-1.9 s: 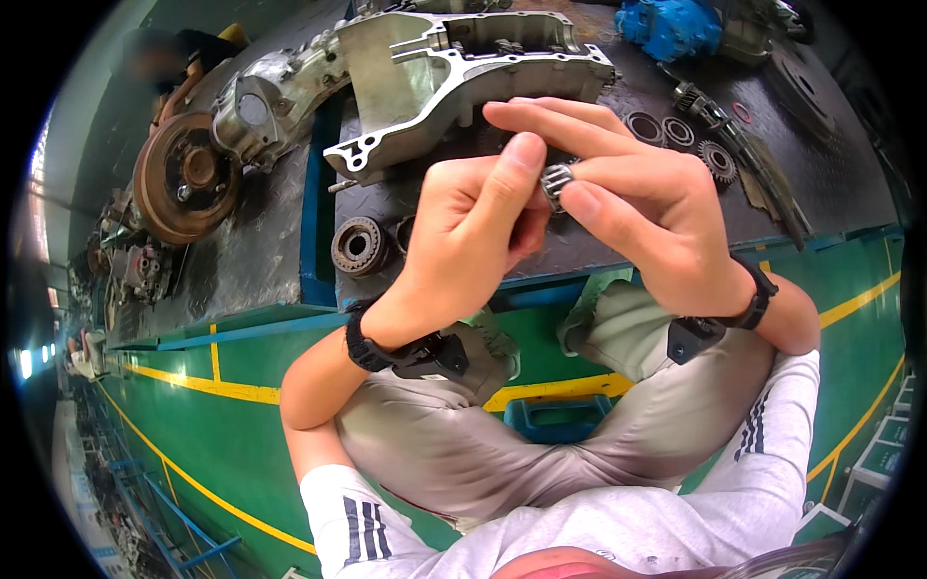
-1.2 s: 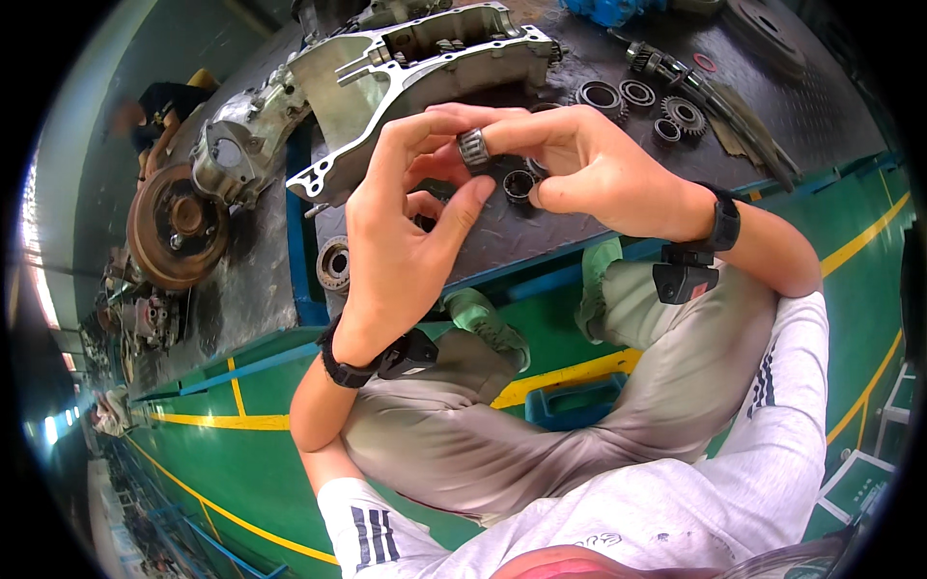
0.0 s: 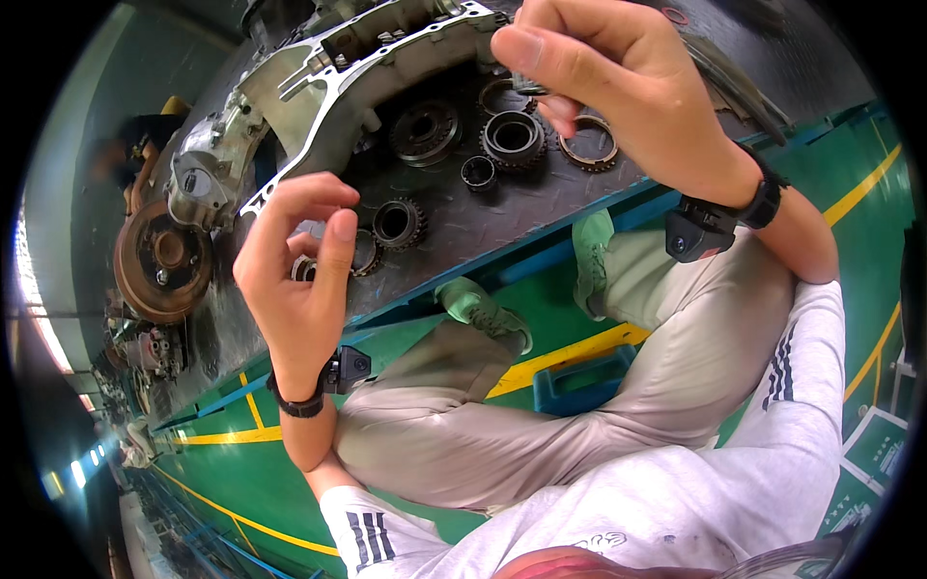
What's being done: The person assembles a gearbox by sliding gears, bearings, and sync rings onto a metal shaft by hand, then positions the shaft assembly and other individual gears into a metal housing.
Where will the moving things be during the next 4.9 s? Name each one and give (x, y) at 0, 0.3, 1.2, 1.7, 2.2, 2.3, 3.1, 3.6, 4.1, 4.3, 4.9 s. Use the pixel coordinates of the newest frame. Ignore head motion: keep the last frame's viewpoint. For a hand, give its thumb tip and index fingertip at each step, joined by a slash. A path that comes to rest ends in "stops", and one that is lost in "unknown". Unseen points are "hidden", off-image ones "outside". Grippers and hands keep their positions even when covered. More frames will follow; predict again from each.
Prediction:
small needle roller bearing: (460, 123) (487, 92) (507, 101) (415, 159) (371, 193) (369, 182) hidden hidden hidden hidden hidden
large needle roller bearing: (478, 174) (478, 174) (478, 174) (478, 174) (478, 169) (480, 172) (480, 125) (461, 165) (432, 172) (434, 177) (445, 158)
left hand: (361, 213)/(345, 188) (411, 268)/(407, 199) (423, 234)/(425, 163) (438, 164)/(419, 119) (379, 201)/(361, 198) (373, 194)/(362, 192) (361, 204)/(354, 198) (469, 197)/(432, 133) (459, 201)/(397, 143) (461, 208)/(413, 165) (439, 187)/(443, 172)
right hand: (508, 40)/(519, 84) (490, 83)/(497, 91) (484, 126)/(487, 103) (442, 153)/(445, 102) (507, 205)/(487, 177) (512, 205)/(494, 178) (479, 80)/(484, 155) (441, 100)/(448, 192) (452, 191)/(435, 167) (452, 191)/(441, 180) (461, 167)/(442, 146)

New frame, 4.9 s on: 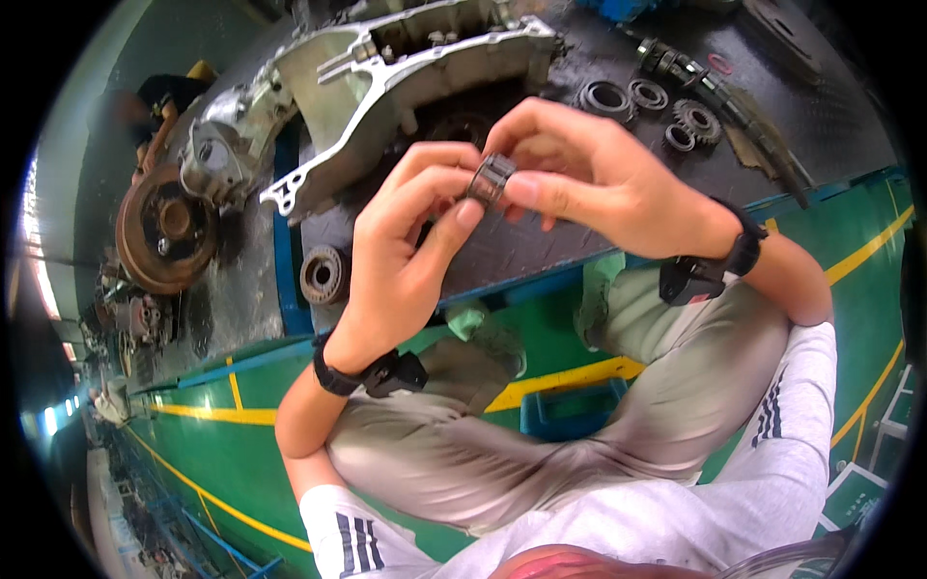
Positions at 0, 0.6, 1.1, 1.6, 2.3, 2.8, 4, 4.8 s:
large needle roller bearing: (490, 179) (505, 169) (505, 171) (559, 117) (550, 159) (548, 159) hidden hidden
left hand: (479, 209)/(485, 193) (499, 194)/(476, 180) (515, 207)/(480, 128) (497, 255)/(516, 205) (487, 262)/(510, 214) (494, 267)/(483, 192) (548, 242)/(536, 201) (524, 255)/(502, 239)
right hand: (509, 194)/(488, 166) (501, 191)/(500, 153) (504, 162)/(472, 135) (562, 130)/(541, 90) (571, 166)/(566, 155) (584, 183)/(575, 174) (606, 157)/(570, 132) (590, 150)/(580, 140)

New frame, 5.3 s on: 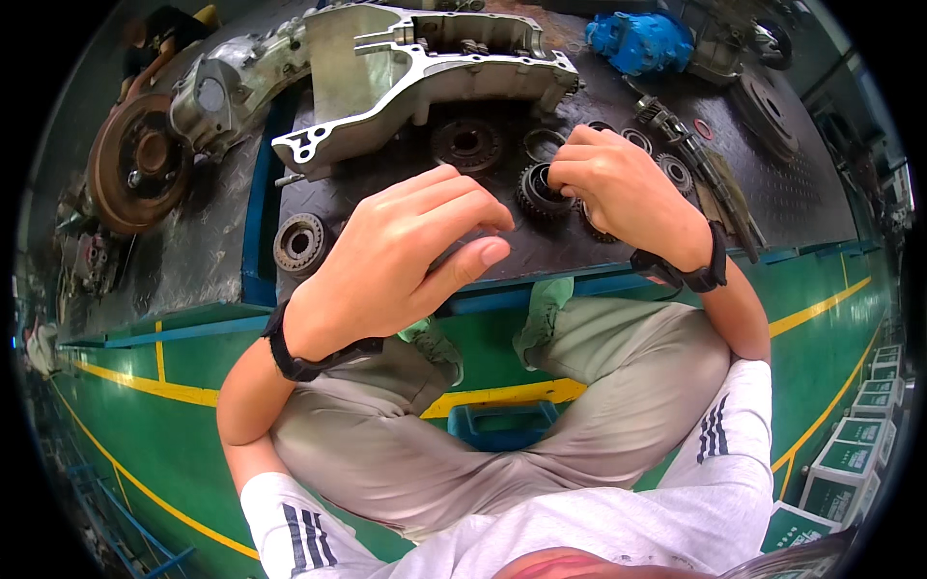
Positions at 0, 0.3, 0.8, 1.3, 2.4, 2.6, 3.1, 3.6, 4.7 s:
large needle roller bearing: (545, 181) (535, 184) (536, 184) (537, 182) (529, 184) (525, 179) hidden hidden (464, 226)
left hand: (497, 251)/(492, 228) (486, 255)/(480, 229) (483, 252)/(479, 228) (474, 252)/(474, 228) (471, 232)/(480, 191) (503, 252)/(536, 204) (441, 254)/(434, 206) (465, 301)/(532, 246) (351, 245)/(349, 200)
right hand: (578, 191)/(570, 185) (566, 197)/(555, 193) (573, 199)/(563, 195) (551, 206)/(532, 159) (536, 201)/(530, 181) (530, 188)/(525, 174) (513, 185)/(511, 180) (667, 135)/(675, 125) (670, 122)/(682, 113)

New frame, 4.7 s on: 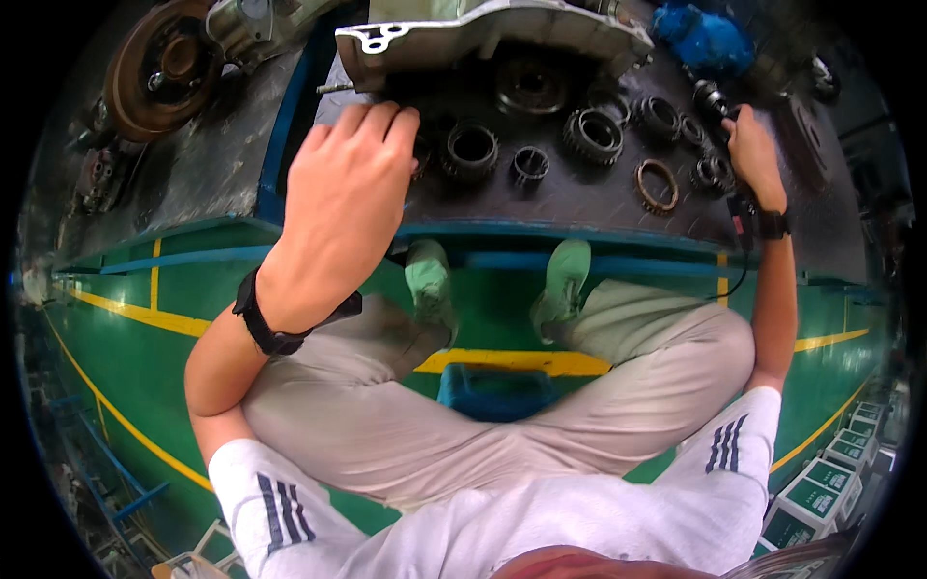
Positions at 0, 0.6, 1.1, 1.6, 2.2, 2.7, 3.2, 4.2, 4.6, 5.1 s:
dark helical gear: (469, 151) (469, 151) (477, 155) (620, 257) (532, 240) (464, 171) (477, 157) (488, 149) stops
short geared input shaft: (714, 104) (810, 174) (655, 288) (623, 299) (616, 319) (643, 303) (686, 270) (696, 90) (704, 101) (704, 101)
long splined metal shaft: (750, 168) (750, 168) (750, 168) (750, 168) (750, 168) (750, 168) (750, 168) (739, 167) (736, 166) (770, 144)
left hand: (400, 164)/(408, 114) (405, 165)/(409, 144) (453, 185)/(485, 126) (595, 317)/(638, 219) (526, 268)/(547, 206) (459, 199)/(472, 137) (455, 188)/(493, 134) (445, 163)/(498, 126) (456, 151)/(499, 132) (461, 146)/(483, 115)
right hand: (725, 125)/(737, 120) (782, 188)/(778, 161) (622, 329)/(629, 275) (584, 339)/(576, 268) (604, 357)/(593, 308) (668, 307)/(599, 300) (685, 267)/(635, 254) (692, 107)/(701, 82) (741, 135)/(742, 124) (764, 157)/(776, 156)

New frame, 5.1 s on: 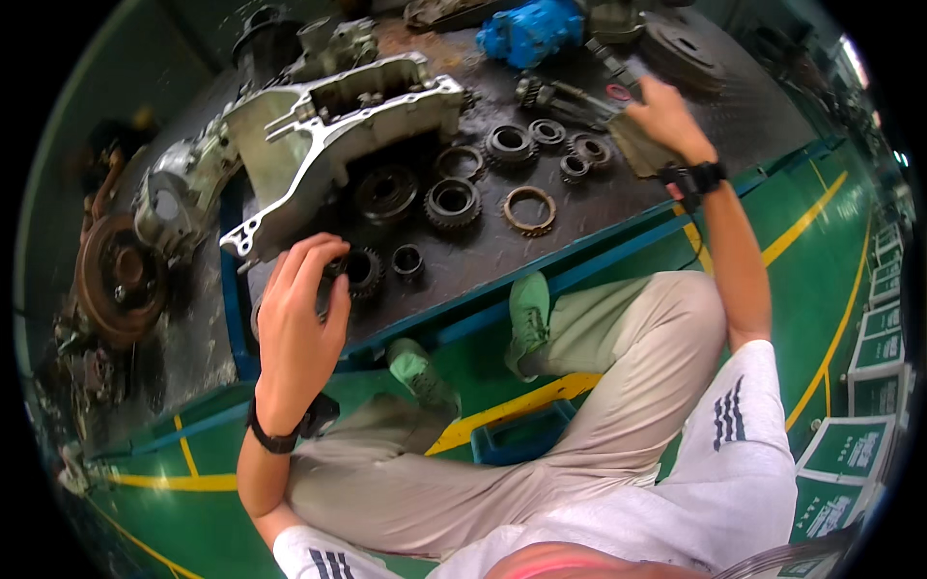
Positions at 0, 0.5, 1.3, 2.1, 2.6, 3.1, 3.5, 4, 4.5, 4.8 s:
dark helical gear: (358, 271) (354, 261) (532, 337) (522, 348) (503, 354) (503, 337) (520, 328) (526, 321) (518, 319) (512, 323)
long splined metal shaft: (632, 84) (615, 216) (519, 348) (514, 353) (485, 361) (475, 343) (495, 332) (516, 318) (504, 316) (497, 320)
dark toothed synchronizer ring: (314, 300) (314, 300) (314, 300) (314, 300) (316, 299) (485, 338) (506, 328) (524, 320) (517, 317) (510, 321)
left hand: (340, 279)/(342, 249) (357, 285)/(349, 231) (507, 374)/(554, 265) (327, 317)/(309, 266) (318, 319)/(307, 270) (476, 378)/(487, 301) (510, 373)/(506, 289) (353, 288)/(345, 246) (276, 352)/(256, 300) (277, 349)/(260, 319)
right hand: (629, 102)/(641, 92) (554, 251)/(577, 259) (514, 387)/(468, 317) (546, 348)/(481, 345) (510, 396)/(467, 347) (512, 306)/(486, 365) (506, 320)/(502, 362) (528, 330)/(488, 337) (512, 324)/(500, 335) (508, 332)/(490, 337)

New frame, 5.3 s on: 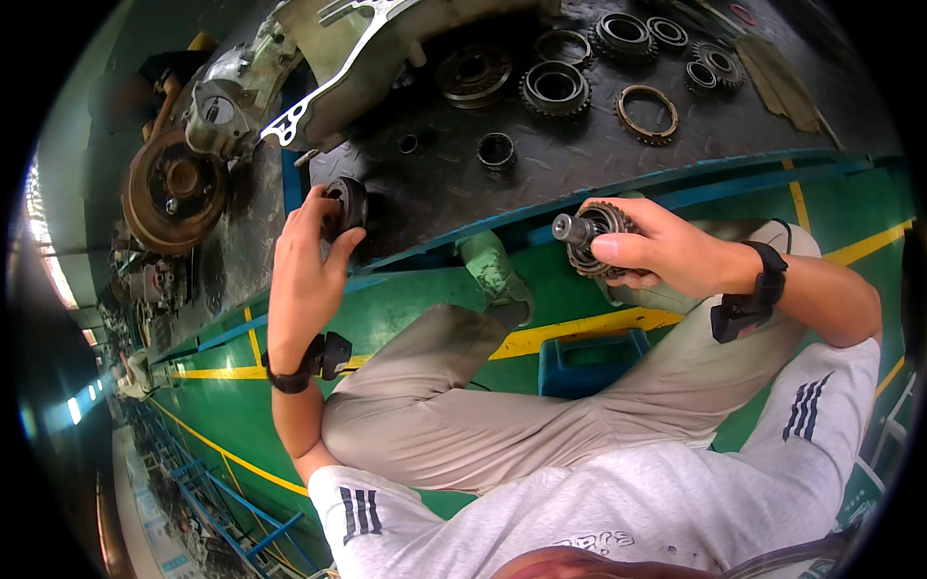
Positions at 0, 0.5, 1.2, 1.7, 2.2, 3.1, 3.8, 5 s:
small needle roller bearing: (408, 145) (408, 145) (408, 145) (408, 145) (408, 145) (408, 145) (632, 255) (729, 224)
long splined metal shaft: (584, 233) (564, 240) (565, 219) hidden hidden (603, 263) hidden (729, 226)
round synchronizer hub with sleeve: (345, 208) (524, 206) (602, 228) (642, 242) (657, 200) (628, 261) (640, 265) (767, 249)
left hand: (349, 230)/(328, 208) (513, 271)/(490, 192) (581, 324)/(540, 254) (592, 332)/(634, 185) (626, 291)/(626, 154) (400, 171)/(396, 124) (600, 294)/(629, 246) (641, 11)/outside
right hand: (586, 245)/(577, 256) (567, 243)/(573, 277) (643, 255)/(571, 268) (674, 271)/(577, 255) (672, 203)/(593, 264) (612, 338)/(579, 273) (608, 320)/(582, 265) (684, 300)/(687, 236)

